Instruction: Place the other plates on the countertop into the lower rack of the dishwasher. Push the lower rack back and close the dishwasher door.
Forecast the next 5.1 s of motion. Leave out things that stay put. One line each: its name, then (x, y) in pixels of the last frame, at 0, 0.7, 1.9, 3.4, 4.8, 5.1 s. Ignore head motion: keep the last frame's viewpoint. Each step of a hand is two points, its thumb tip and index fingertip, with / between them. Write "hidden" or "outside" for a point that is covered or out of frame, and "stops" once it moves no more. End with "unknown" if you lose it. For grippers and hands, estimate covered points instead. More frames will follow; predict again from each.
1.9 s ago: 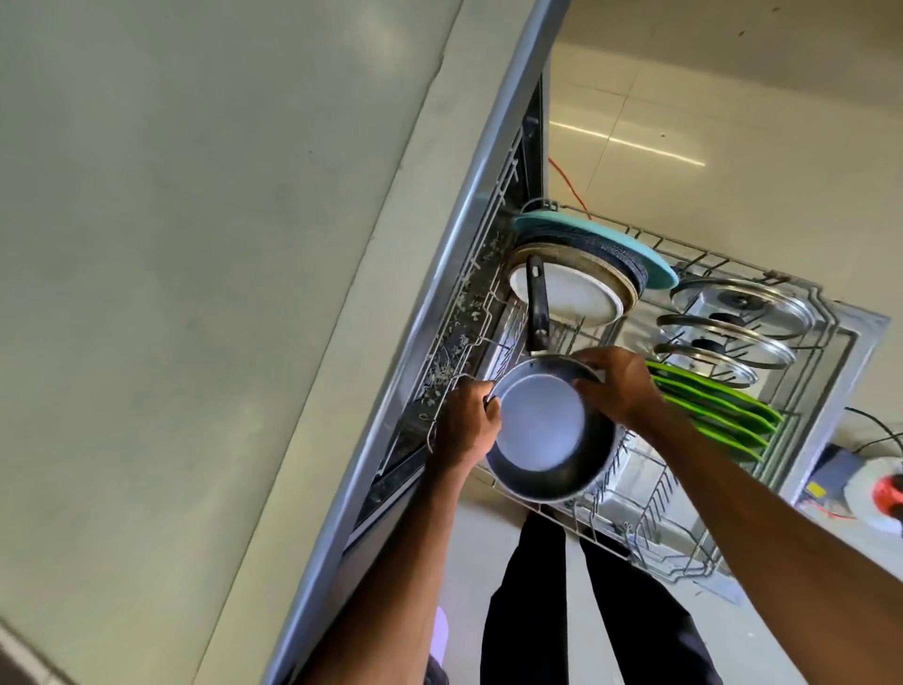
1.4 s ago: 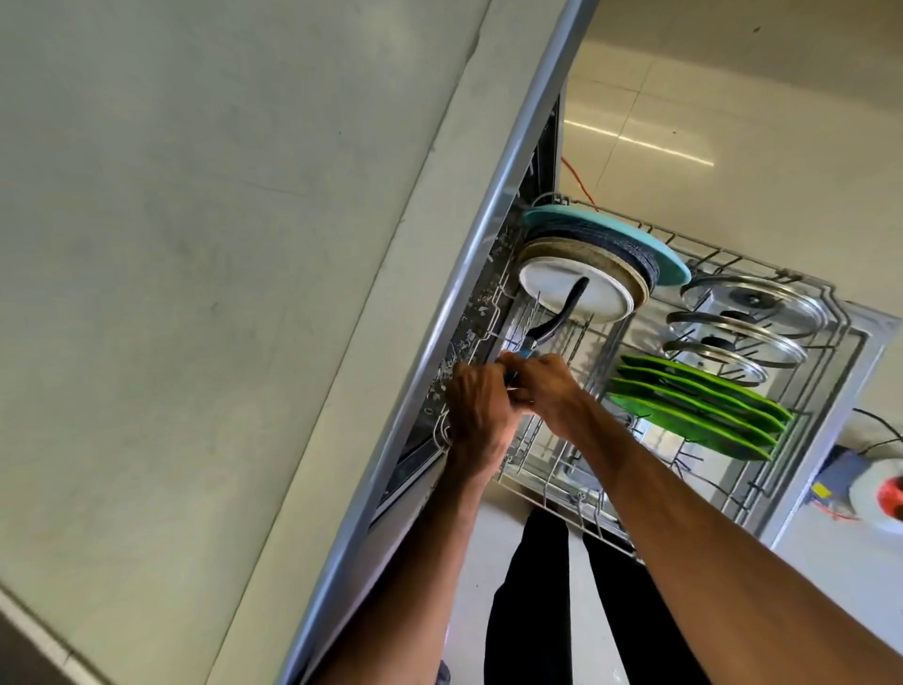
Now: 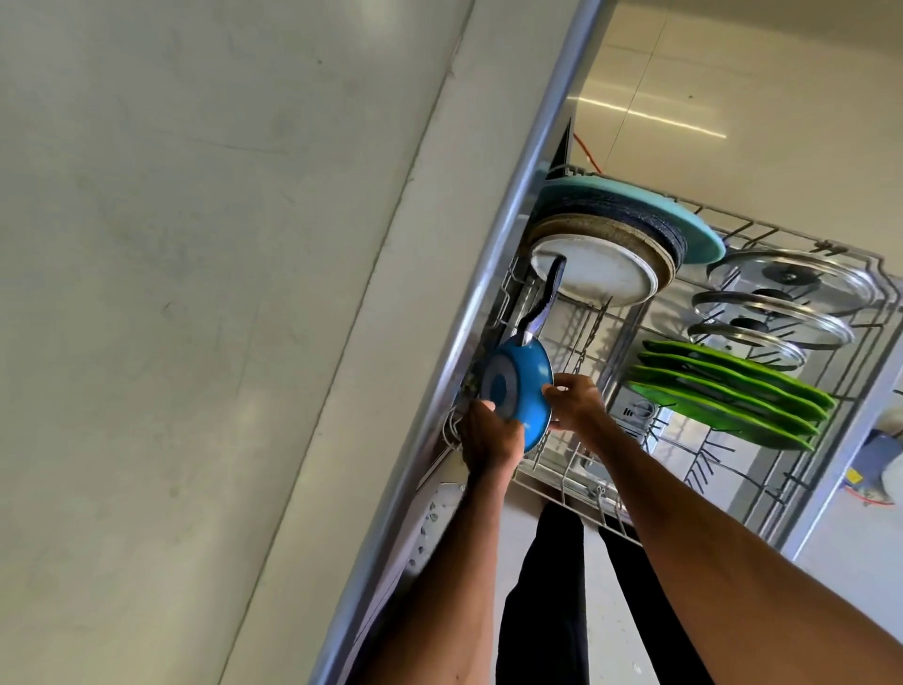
blue frying pan with black handle: (516, 391) (516, 376) (555, 435) stops
lower wire dishwasher rack: (663, 367) (663, 367) (663, 367) (663, 367) (639, 361) (584, 339)
left hand: (509, 426)/(494, 407) (528, 406)/(513, 393) (734, 476)/(746, 463) (883, 567)/(870, 566) (782, 463)/(772, 457) (716, 437)/(716, 438)
right hand: (545, 388)/(538, 386) (539, 382)/(554, 392) (849, 543)/(831, 549) outside (819, 406)/(805, 406) (738, 360)/(724, 367)

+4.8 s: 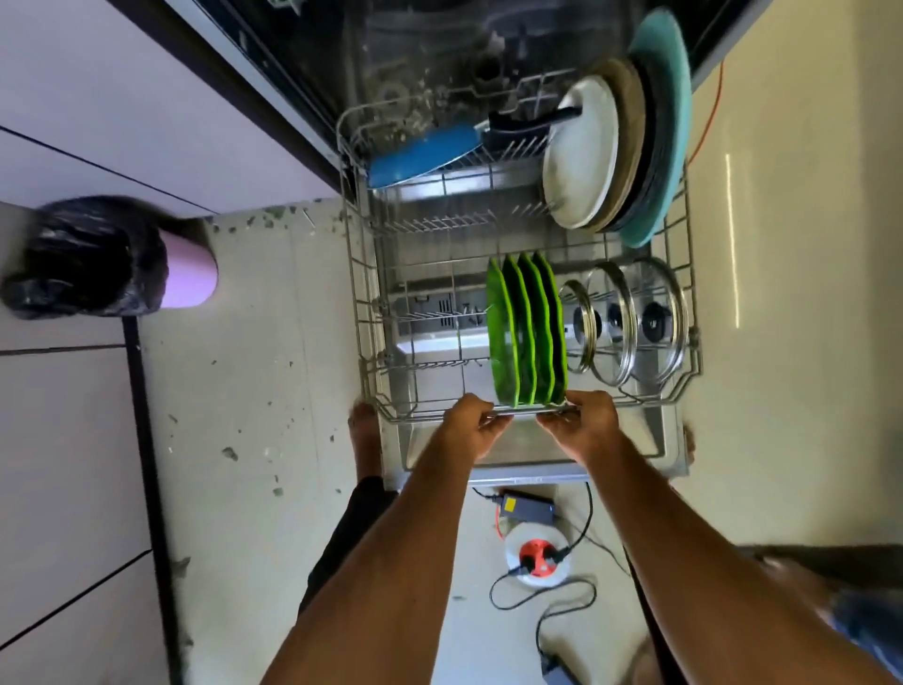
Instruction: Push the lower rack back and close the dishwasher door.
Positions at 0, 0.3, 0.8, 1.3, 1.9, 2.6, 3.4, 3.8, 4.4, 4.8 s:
lower wire dishwasher rack: (519, 251) (514, 192) (504, 103) (496, 60) (496, 72) (496, 72) (496, 72) (496, 72) hidden hidden
silver dishwasher door: (525, 332) (525, 332) (525, 332) (525, 332) (525, 332) (526, 359) (523, 341) (542, 279) outside outside
left hand: (494, 410)/(494, 401) (486, 350)/(486, 346) (460, 203)/(465, 201) (466, 133)/(474, 122) (494, 389)/(500, 387) (456, 483)/(477, 476) (414, 522)/(460, 512) (321, 460)/(405, 434) unknown
right hand: (555, 406)/(550, 395) (563, 329)/(550, 334) (568, 156)/(545, 178) (558, 97)/(538, 120) (558, 398)/(541, 399) (576, 486)/(548, 475) (613, 518)/(570, 509) (711, 442)/(621, 424) unknown

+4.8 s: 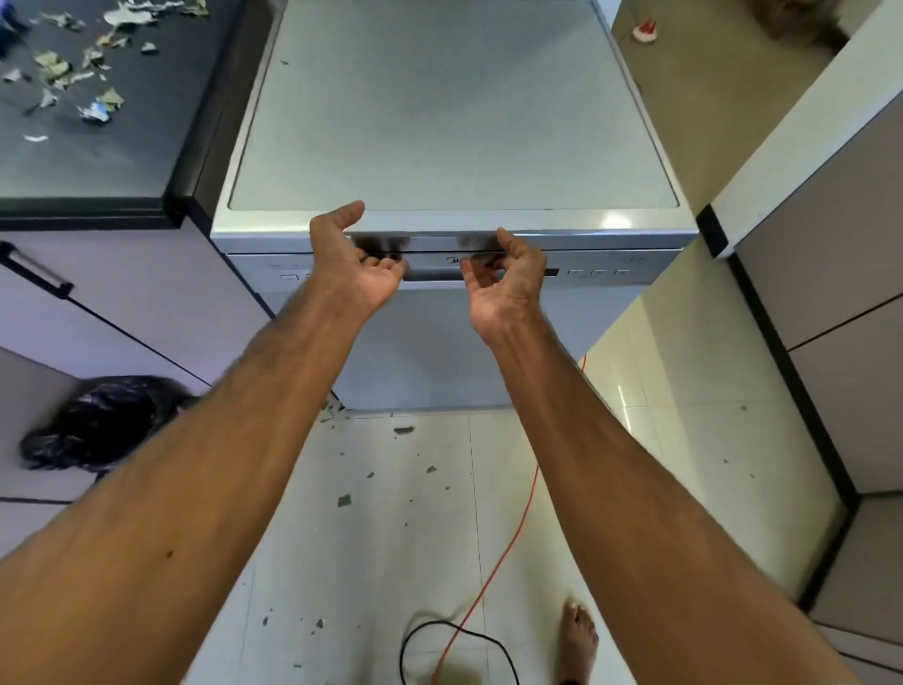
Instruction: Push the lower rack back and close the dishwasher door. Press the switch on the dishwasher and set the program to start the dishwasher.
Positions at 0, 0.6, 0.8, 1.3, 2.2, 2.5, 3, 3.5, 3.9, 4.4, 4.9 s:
left hand: (374, 210)/(385, 248) (391, 287)/(400, 207) (379, 298)/(402, 216) (385, 258)/(395, 224) outside outside outside outside outside outside outside
right hand: (488, 237)/(486, 239) (437, 257)/(455, 218) (443, 255)/(452, 221) (435, 242)/(442, 223) outside outside outside outside outside outside outside

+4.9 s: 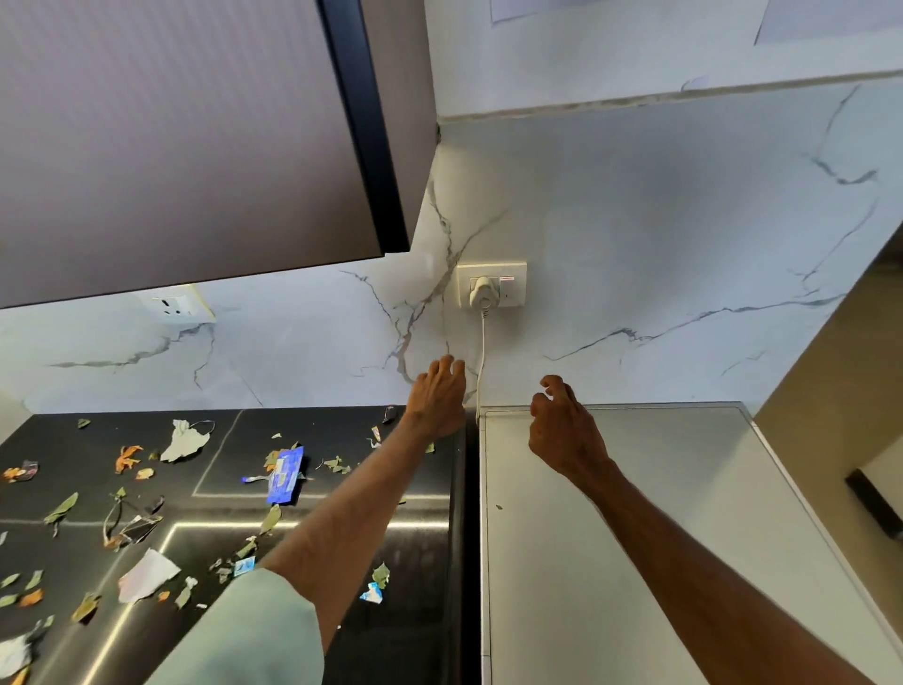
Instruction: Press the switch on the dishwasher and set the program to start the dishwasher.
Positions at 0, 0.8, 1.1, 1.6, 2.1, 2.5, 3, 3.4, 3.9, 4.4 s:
left hand: (454, 407)/(458, 366) outside outside outside outside outside outside outside outside outside
right hand: (537, 424)/(536, 415) outside outside outside outside outside outside outside outside outside

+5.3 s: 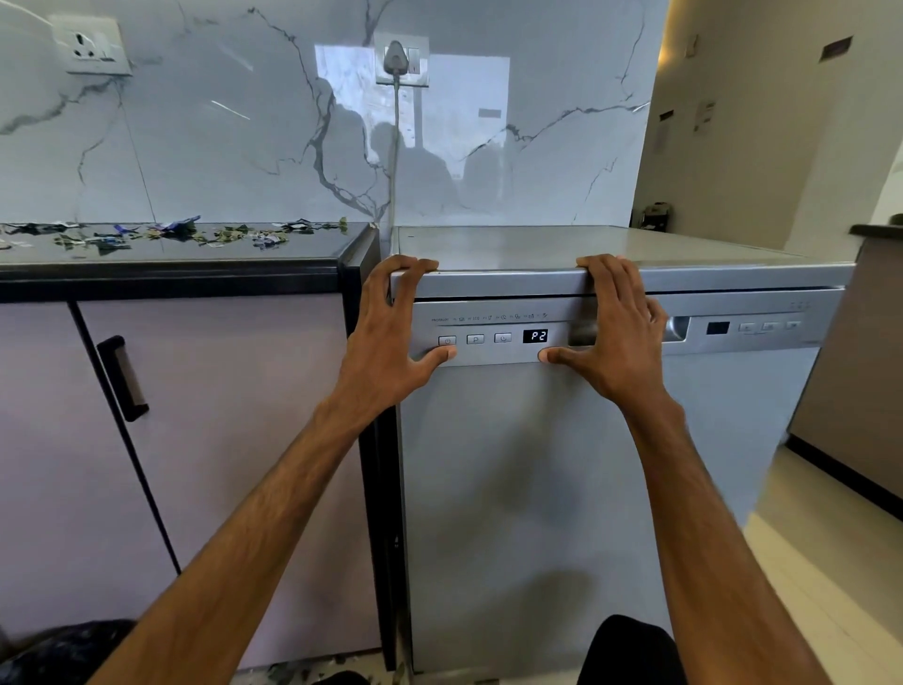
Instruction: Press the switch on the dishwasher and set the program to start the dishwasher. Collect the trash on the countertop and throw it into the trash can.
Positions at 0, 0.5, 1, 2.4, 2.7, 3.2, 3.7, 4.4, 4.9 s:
small light blue and white wrapper: (268, 240) (268, 240) (268, 240) (268, 240) (268, 240) (268, 240) (268, 240) (267, 240) (194, 230)
left hand: (459, 345)/(429, 264) (459, 344)/(427, 265) (460, 347)/(428, 265) (408, 297)/(426, 251) (291, 124)/(317, 139) (71, 145)/(94, 155) (120, 200)/(128, 206) (115, 208)/(139, 214) (23, 202)/(38, 205)
right hand: (536, 350)/(590, 263) (537, 351)/(591, 262) (538, 349)/(593, 262) (569, 324)/(584, 249) (436, 179)/(459, 159) (244, 169)/(266, 177) (269, 220)/(283, 224) (256, 222)/(270, 223) (185, 219)/(178, 208)

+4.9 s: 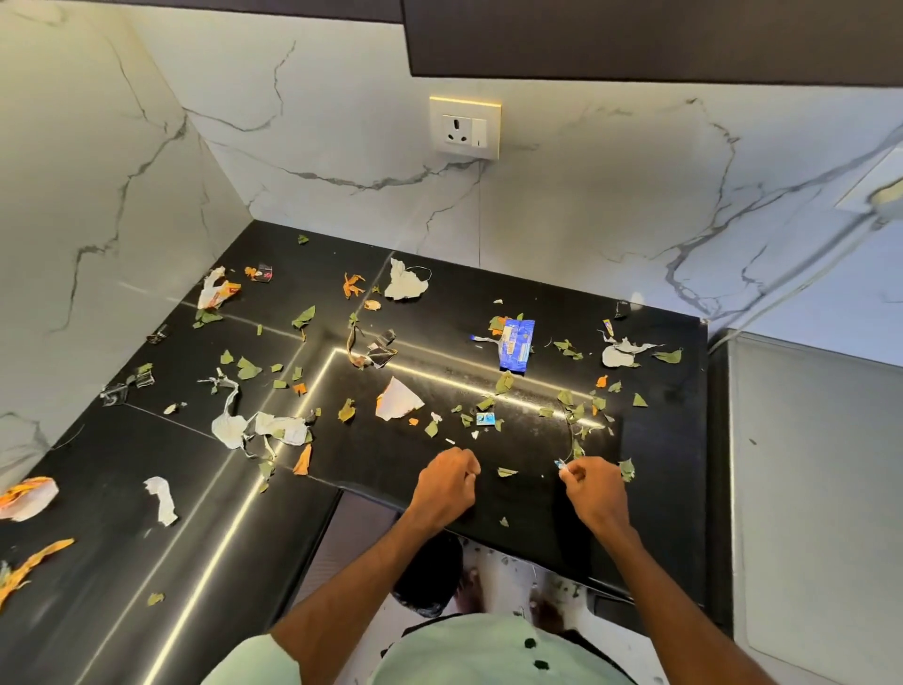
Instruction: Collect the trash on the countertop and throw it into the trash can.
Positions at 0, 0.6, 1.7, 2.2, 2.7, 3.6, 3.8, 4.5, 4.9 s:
small light blue and white wrapper: (562, 465) (549, 433) (510, 415) (513, 411) (495, 385) (447, 399) (427, 412) (489, 394) (483, 376)
small light blue wrapper: (485, 418) hidden (481, 405) (514, 413) (493, 386) (446, 401) (426, 415) (488, 396) (482, 378)
pinkish white paper scrap: (397, 400) (397, 400) (397, 400) (409, 393) (483, 381) hidden hidden hidden hidden
dark blue snack packet: (516, 345) (516, 345) (516, 345) (516, 345) (516, 345) (515, 344) (515, 346) (612, 366) (611, 359)
left hand: (469, 473)/(476, 472) (487, 425)/(489, 411) (501, 413)/(493, 396) (405, 400)/(394, 384) (484, 381)/(500, 378) (445, 389)/(459, 384) (424, 396)/(438, 391) (489, 381)/(506, 379) (484, 362)/(499, 361)
right hand: (563, 475)/(565, 486) (544, 440)/(543, 433) (513, 409)/(505, 410) (520, 401)/(511, 399) (498, 372)/(495, 368) (516, 339)/(531, 345) (506, 340)/(533, 338) (610, 365)/(626, 372) (618, 360)/(625, 359)

